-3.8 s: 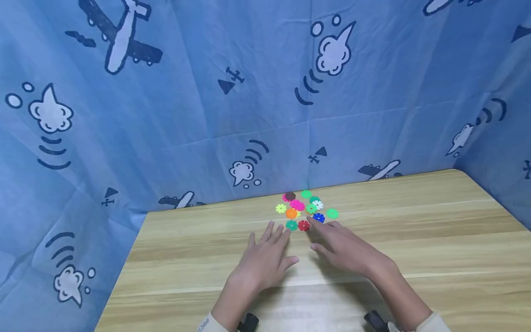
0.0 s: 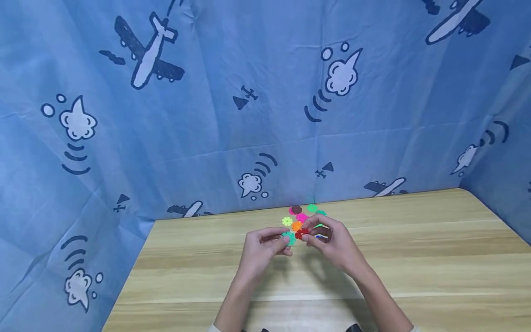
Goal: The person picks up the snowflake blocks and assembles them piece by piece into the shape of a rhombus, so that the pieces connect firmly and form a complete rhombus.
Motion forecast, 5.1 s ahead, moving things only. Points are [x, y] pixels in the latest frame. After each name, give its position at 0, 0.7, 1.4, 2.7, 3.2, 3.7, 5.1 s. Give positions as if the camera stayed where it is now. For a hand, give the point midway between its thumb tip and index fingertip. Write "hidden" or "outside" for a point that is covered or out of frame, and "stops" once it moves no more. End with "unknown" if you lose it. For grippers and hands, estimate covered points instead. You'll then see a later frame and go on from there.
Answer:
teal snowflake block: [289, 238] [293, 240] [296, 247] [290, 248] [293, 251] [292, 247] [288, 248]
red snowflake block: [302, 234] [304, 236] [304, 240] [296, 238] [301, 244] [302, 244] [297, 245]
blue snowflake block: [319, 237] hidden hidden [318, 241] [324, 250] [320, 247] [306, 240]
left hand: [299, 234] [303, 235] [306, 239] [300, 239] [305, 245] stops
right hand: [311, 237] [312, 238] [313, 239] [323, 238] [326, 251] [328, 246] [317, 239]

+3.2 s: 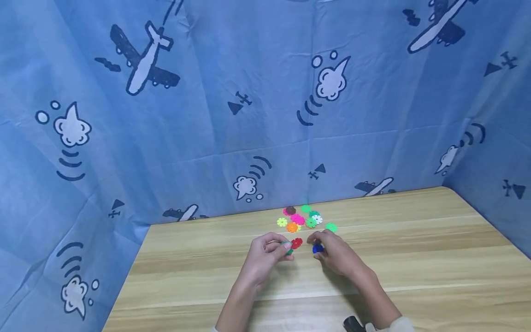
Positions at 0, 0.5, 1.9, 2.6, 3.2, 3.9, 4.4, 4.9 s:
teal snowflake block: [289, 250] [287, 247] [283, 248] [283, 249] [279, 243] stops
red snowflake block: [296, 243] [297, 243] [292, 244] [291, 245] [287, 240] stops
blue snowflake block: [318, 248] [314, 246] [300, 239] [299, 241] [294, 234] stops
right hand: [320, 249] [321, 245] [311, 238] [308, 239] [316, 234] [324, 227] [332, 228] [338, 235]

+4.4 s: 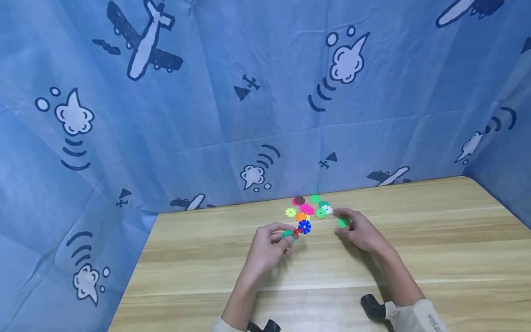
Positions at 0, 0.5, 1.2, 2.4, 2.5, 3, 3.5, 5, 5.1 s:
teal snowflake block: [289, 235] [291, 235] [291, 235] [295, 238] [294, 238] [296, 239] [298, 241] [293, 239] [293, 240]
blue snowflake block: [304, 227] [306, 228] [307, 228] [311, 229] [312, 229] [313, 230] [314, 232] [311, 230] [310, 229]
light green snowflake block: [343, 222] [348, 226] [329, 236] [324, 224] [324, 224] [323, 226] [324, 228] [318, 225] [318, 225]
left hand: [303, 234] [305, 235] [306, 234] [310, 233] stops
right hand: [344, 221] [350, 227] [336, 226] [334, 217] [335, 217] [333, 220] [333, 224] [330, 223] [329, 222]

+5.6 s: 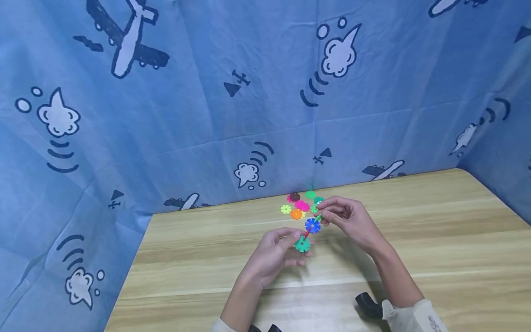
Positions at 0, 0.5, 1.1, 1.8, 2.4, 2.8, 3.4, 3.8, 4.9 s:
teal snowflake block: [303, 244] [298, 253] [303, 251] [302, 251] [298, 251] [294, 250] [291, 252] [290, 252] [287, 254]
red snowflake block: [307, 235] [300, 242] [300, 241] [299, 240] [296, 240] [293, 239] [294, 242] [294, 242] [292, 246]
blue snowflake block: [313, 225] [303, 231] [298, 228] [296, 229] [295, 230] [294, 229] [298, 232] [298, 232] [298, 237]
light green snowflake block: [319, 218] [307, 220] [297, 218] [294, 218] [295, 218] [294, 218] [301, 222] [302, 222] [303, 227]
light green snowflake block: [314, 209] [314, 209] [314, 209] [315, 213] [314, 213] [314, 214] [311, 212] [309, 215] [308, 218]
left hand: [314, 233] [314, 234] [313, 232] [309, 231] [308, 230] [303, 222] [307, 227] [309, 229] [308, 232]
right hand: [328, 212] [322, 210] [322, 208] [324, 214] [323, 213] [322, 213] [319, 212] [319, 214] [319, 220]

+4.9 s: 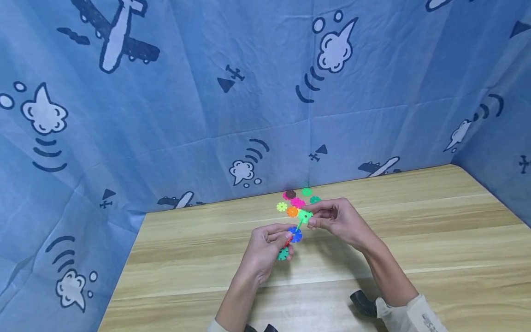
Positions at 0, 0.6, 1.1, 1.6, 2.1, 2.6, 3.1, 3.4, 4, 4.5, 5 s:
teal snowflake block: [283, 253] [281, 252] [281, 253] [283, 253] [284, 254] [288, 257] [288, 260] [288, 261] [289, 264] [289, 263] [294, 261]
blue snowflake block: [295, 235] [294, 235] [294, 237] [294, 235] [287, 232] [285, 234] [285, 237] stops
light green snowflake block: [300, 225] [300, 226] [300, 229] [298, 225] [286, 221] [282, 223] [282, 226] stops
light green snowflake block: [304, 217] [305, 218] [305, 221] [302, 216] [285, 210] [279, 213] [279, 216] stops
orange snowflake block: hidden hidden hidden [311, 213] [313, 213] [313, 215] [315, 216] [317, 214] [316, 219] [306, 216] [301, 219]
white snowflake block: hidden hidden hidden hidden [321, 212] hidden hidden hidden hidden [317, 230] [317, 230]
teal snowflake block: [314, 199] [314, 199] [314, 199] [314, 199] [314, 199] [309, 215] [304, 231] [307, 250] stops
left hand: [304, 230] [303, 230] [303, 231] [302, 228] [294, 224] [290, 214] [291, 218] [291, 217] [294, 221] [288, 218] [288, 218]

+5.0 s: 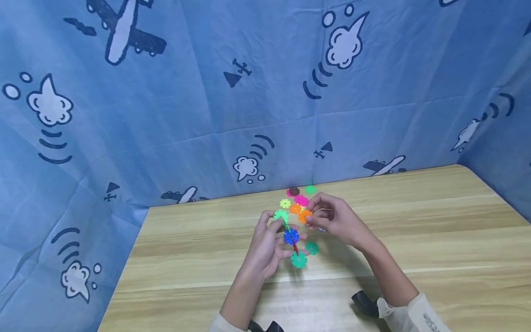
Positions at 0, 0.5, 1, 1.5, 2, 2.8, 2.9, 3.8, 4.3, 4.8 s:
teal snowflake block: [299, 259] [300, 264] [304, 265] [306, 268] [300, 262] [297, 267] [297, 266] [294, 263] [295, 265] [296, 268]
orange snowflake block: [305, 217] [298, 221] [294, 226] [293, 229] [290, 226] [293, 229] [293, 229] [291, 228] [295, 229] [298, 232]
white snowflake block: [321, 229] hidden hidden hidden hidden [325, 234] [326, 231] [309, 230] [305, 233] [304, 236]
left hand: [292, 216] [296, 217] [291, 223] [292, 224] [290, 219] [293, 217] [293, 217] [297, 217] [302, 217] [305, 220]
right hand: [317, 218] [311, 224] [310, 229] [308, 233] [316, 228] [333, 235] [333, 235] [318, 232] [315, 235] [313, 238]

